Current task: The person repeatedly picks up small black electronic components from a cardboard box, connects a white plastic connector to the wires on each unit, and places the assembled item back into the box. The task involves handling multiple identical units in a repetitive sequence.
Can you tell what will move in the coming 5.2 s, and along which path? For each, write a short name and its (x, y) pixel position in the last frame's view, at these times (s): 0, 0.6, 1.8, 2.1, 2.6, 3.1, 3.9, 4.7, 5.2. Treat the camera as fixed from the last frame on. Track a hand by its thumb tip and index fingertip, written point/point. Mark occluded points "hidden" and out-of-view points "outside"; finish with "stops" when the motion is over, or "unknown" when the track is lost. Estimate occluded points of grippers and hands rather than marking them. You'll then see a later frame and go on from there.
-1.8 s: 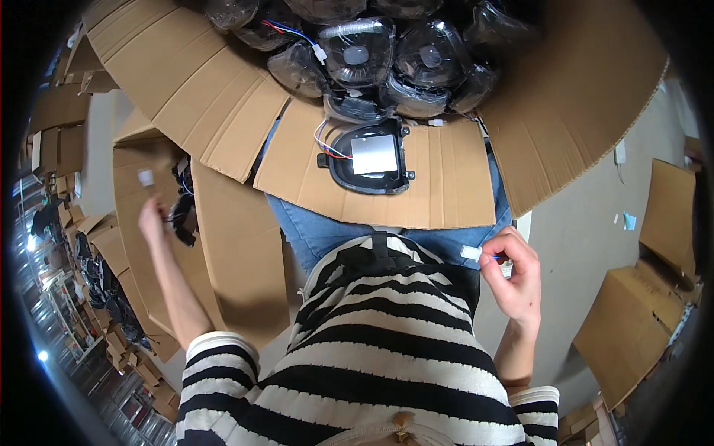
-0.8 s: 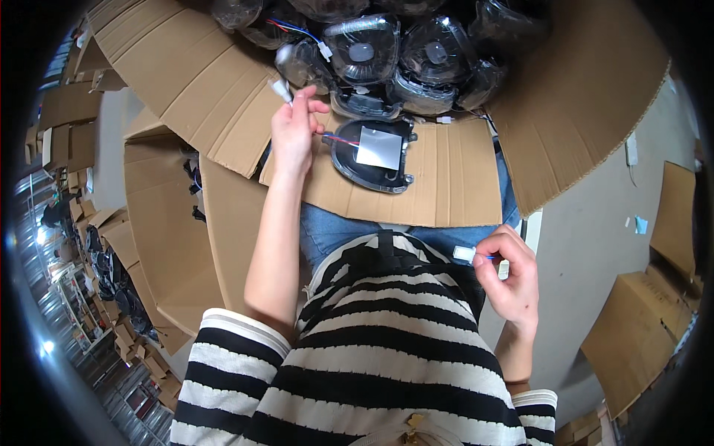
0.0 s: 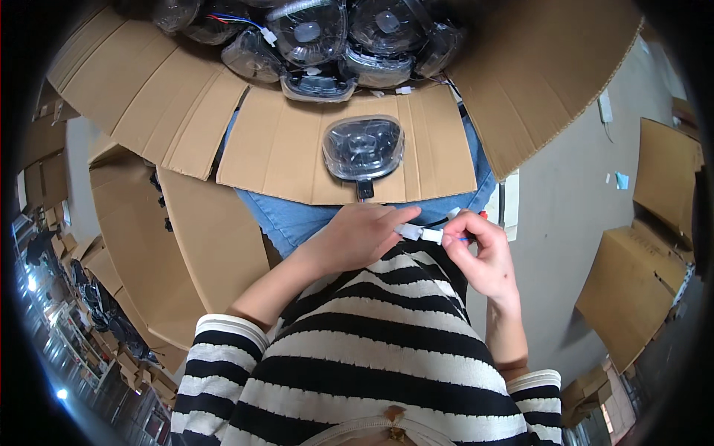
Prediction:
black headlamp with wires: (364, 148) (360, 135) (361, 133) (353, 137) (154, 233) hidden hidden hidden hidden
black headlamp with wires: (318, 85) (318, 85) (318, 85) (318, 85) (318, 85) (320, 81) (343, 172) (348, 138) (388, 112)
white test connector with lead: (433, 235) (427, 230) (434, 252) (467, 244) (446, 247) (437, 249) (442, 240) (445, 245) (442, 248)
left hand: (390, 236)/(416, 211) (394, 223)/(414, 201) (373, 240)/(388, 236) (319, 235)/(330, 218) (106, 224)/(107, 219) (333, 115)/(332, 80) (365, 209)/(362, 196) (366, 137)/(346, 140) (355, 154)/(362, 154)
right hand: (445, 240)/(447, 239) (443, 234)/(446, 236) (448, 258)/(448, 258) (473, 249)/(474, 251) (460, 251)/(459, 252) (452, 253)/(452, 253) (456, 243)/(458, 243) (458, 250)/(460, 247) (455, 252)/(457, 250)

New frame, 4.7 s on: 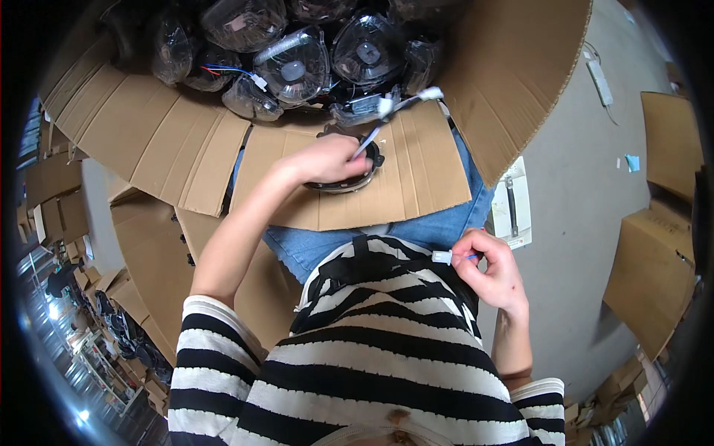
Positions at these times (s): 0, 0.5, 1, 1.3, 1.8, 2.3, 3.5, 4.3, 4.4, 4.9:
black headlamp with wires: (348, 165) (377, 137) (327, 186) (327, 195) (322, 180) (322, 170) (327, 172) (330, 175) (329, 176) (297, 190)
white test connector with lead: (442, 258) (438, 261) (370, 276) (368, 262) (359, 257) (362, 248) (399, 271) (384, 267) (384, 263) (417, 249)
left hand: (362, 163)/(345, 168) (347, 181)/(356, 180) (346, 243)/(344, 205) (352, 261)/(361, 230) (344, 248)/(345, 210) (336, 239)/(344, 202) (348, 260)/(358, 249) (346, 247)/(347, 259) (348, 248)/(349, 261) (162, 264)/(169, 255)
right hand: (455, 261)/(457, 258) (451, 264)/(454, 262) (387, 276)/(391, 273) (381, 264)/(386, 261) (369, 263)/(371, 258) (373, 257)/(378, 255) (414, 272)/(414, 268) (400, 267)/(402, 263) (400, 263)/(403, 260) (429, 250)/(433, 251)

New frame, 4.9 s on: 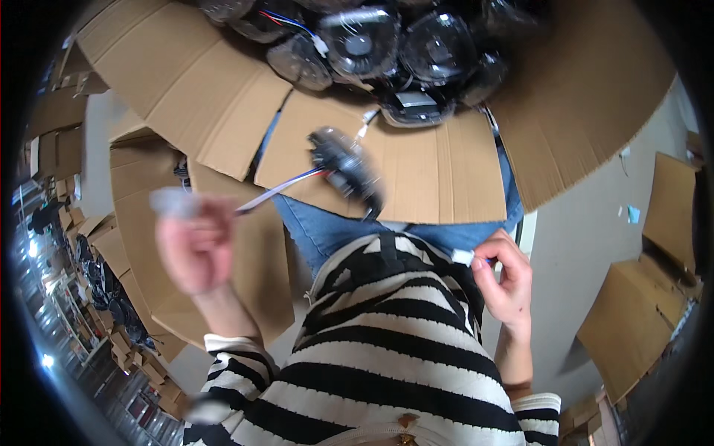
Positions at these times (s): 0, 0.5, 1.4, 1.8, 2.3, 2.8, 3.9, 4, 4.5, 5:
black headlamp with wires: (348, 171) (187, 213) (181, 211) (181, 211) hidden hidden hidden hidden hidden hidden
black headlamp with wires: (299, 62) (299, 62) (307, 68) (305, 82) (388, 162) (389, 152) (368, 162) (361, 173) (441, 160) (450, 160)
white test connector with lead: (462, 256) (439, 260) (441, 255) (437, 248) (445, 238) (445, 245) (437, 264) (445, 272) (511, 267) (523, 261)
left hand: (171, 227)/(183, 218) (143, 182)/(149, 180) (299, 74)/(284, 52) (296, 76)/(285, 82) (369, 192)/(359, 190) (377, 118)/(358, 117) (446, 226)/(456, 195) (464, 225)/(473, 204) (499, 233)/(511, 222) (490, 240)/(493, 244)
right hand: (473, 260)/(477, 261) (453, 263)/(457, 264) (455, 258)/(458, 258) (453, 250)/(456, 250) (459, 242)/(464, 242) (459, 248)/(465, 248) (453, 268)/(457, 263) (461, 276)/(462, 272) (518, 273)/(519, 274) (531, 267)/(532, 268)

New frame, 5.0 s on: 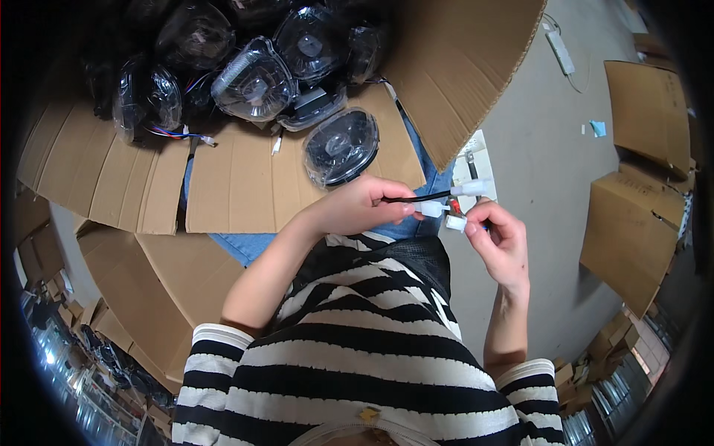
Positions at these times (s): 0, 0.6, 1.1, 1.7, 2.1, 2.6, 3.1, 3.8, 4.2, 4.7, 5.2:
black headlamp with wires: (340, 147) (337, 136) (332, 141) (332, 140) (314, 147) (129, 308) (136, 274) hidden hidden hidden hidden
black headlamp with wires: (131, 100) (131, 100) (131, 100) (131, 100) (131, 100) (131, 100) (131, 100) (153, 163) (228, 192) (229, 183) (229, 175)
white test connector with lead: (455, 223) (439, 217) (466, 233) (456, 251) (453, 250) (439, 244) (409, 256) (390, 261) (380, 264) (331, 238) (332, 219)
left hand: (409, 213)/(418, 214) (395, 214)/(421, 193) (381, 232)/(402, 217) (372, 233)/(387, 224) (365, 239)/(375, 227) (78, 328)/(72, 321) (187, 195)/(175, 173) (249, 202)/(248, 196) (317, 227)/(324, 215) (313, 225)/(320, 198) (314, 220)/(317, 190)
right hand: (466, 228)/(468, 228) (446, 223)/(446, 223) (473, 235)/(472, 237) (466, 253)/(465, 255) (465, 251)/(466, 252) (447, 248)/(449, 248) (422, 257)/(424, 257) (404, 260)/(407, 261) (392, 261)/(394, 261) (345, 241)/(349, 240) (347, 222)/(353, 223)

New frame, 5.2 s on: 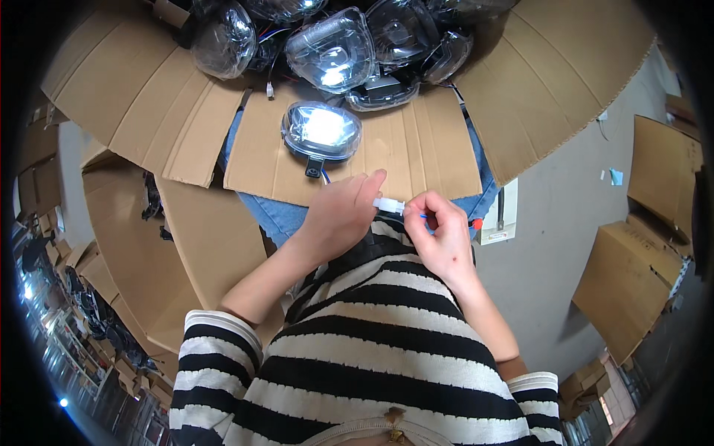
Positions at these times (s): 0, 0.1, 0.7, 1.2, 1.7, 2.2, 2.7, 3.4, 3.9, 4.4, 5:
black headlamp with wires: (321, 132) (320, 131) (329, 134) (334, 131) (162, 284) hidden hidden hidden hidden hidden hidden
black headlamp with wires: (177, 14) (177, 14) (177, 14) (177, 14) (177, 14) (177, 14) (190, 3) (329, 129) (329, 188) (318, 200) (316, 188)
white test connector with lead: (395, 206) (398, 208) (445, 244) (434, 238) (457, 239) (444, 234) (437, 239) (419, 242) (428, 246) (390, 268) (344, 272)
left hand: (370, 204)/(382, 174) (373, 205)/(386, 180) (356, 221)/(370, 213) (363, 233)/(379, 224) (53, 311)/(45, 296) (128, 177)/(121, 163) (152, 0)/(156, 4) (319, 152)/(315, 148) (308, 230)/(309, 229) (261, 247)/(277, 229) (322, 250)/(326, 212)
right hand: (410, 213)/(415, 215) (418, 213)/(421, 215) (457, 247)/(457, 247) (446, 241)/(447, 244) (467, 240)/(469, 243) (454, 234)/(455, 238) (449, 241)/(449, 241) (433, 242)/(433, 243) (440, 248)/(440, 248) (404, 267)/(408, 266) (362, 271)/(366, 268)

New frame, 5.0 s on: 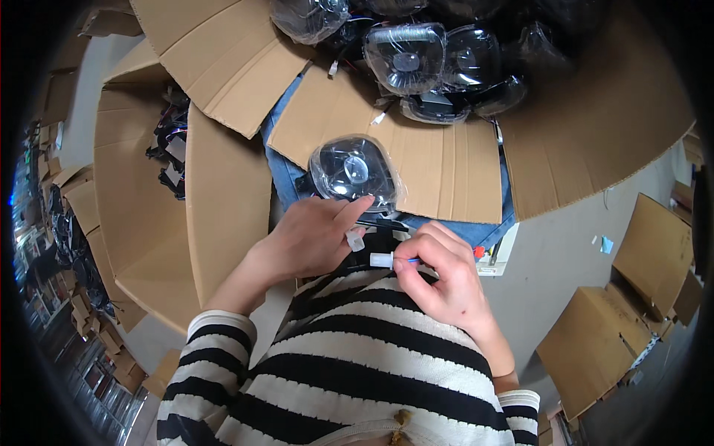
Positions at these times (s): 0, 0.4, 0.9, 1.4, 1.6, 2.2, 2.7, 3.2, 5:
black headlamp with wires: (355, 174) (357, 170) (367, 167) (367, 167) (372, 168) (373, 170) (375, 170) (139, 166) hidden
white test connector with lead: (382, 260) (384, 242) (380, 251) (435, 251) (443, 264) (420, 270) (448, 259) (596, 242) hidden
large cardboard box of headlamps: (430, 54) (430, 54) (430, 54) (430, 54) (430, 54) (430, 54) (430, 54) (430, 54) outside
left hand: (348, 235)/(366, 199) (343, 244)/(369, 212) (350, 248)/(366, 218) (358, 239)/(366, 231) (346, 240)/(360, 234) (344, 248)/(362, 240) (334, 246)/(348, 227) (84, 166)/(87, 154) (210, 65)/(205, 96)
right hand: (399, 263)/(406, 260) (397, 251)/(406, 249) (400, 255)/(407, 252) (445, 256)/(449, 257) (455, 267)/(458, 267) (435, 272)/(437, 270) (462, 261)/(464, 264) (593, 253)/(594, 245) (568, 184)/(562, 192)

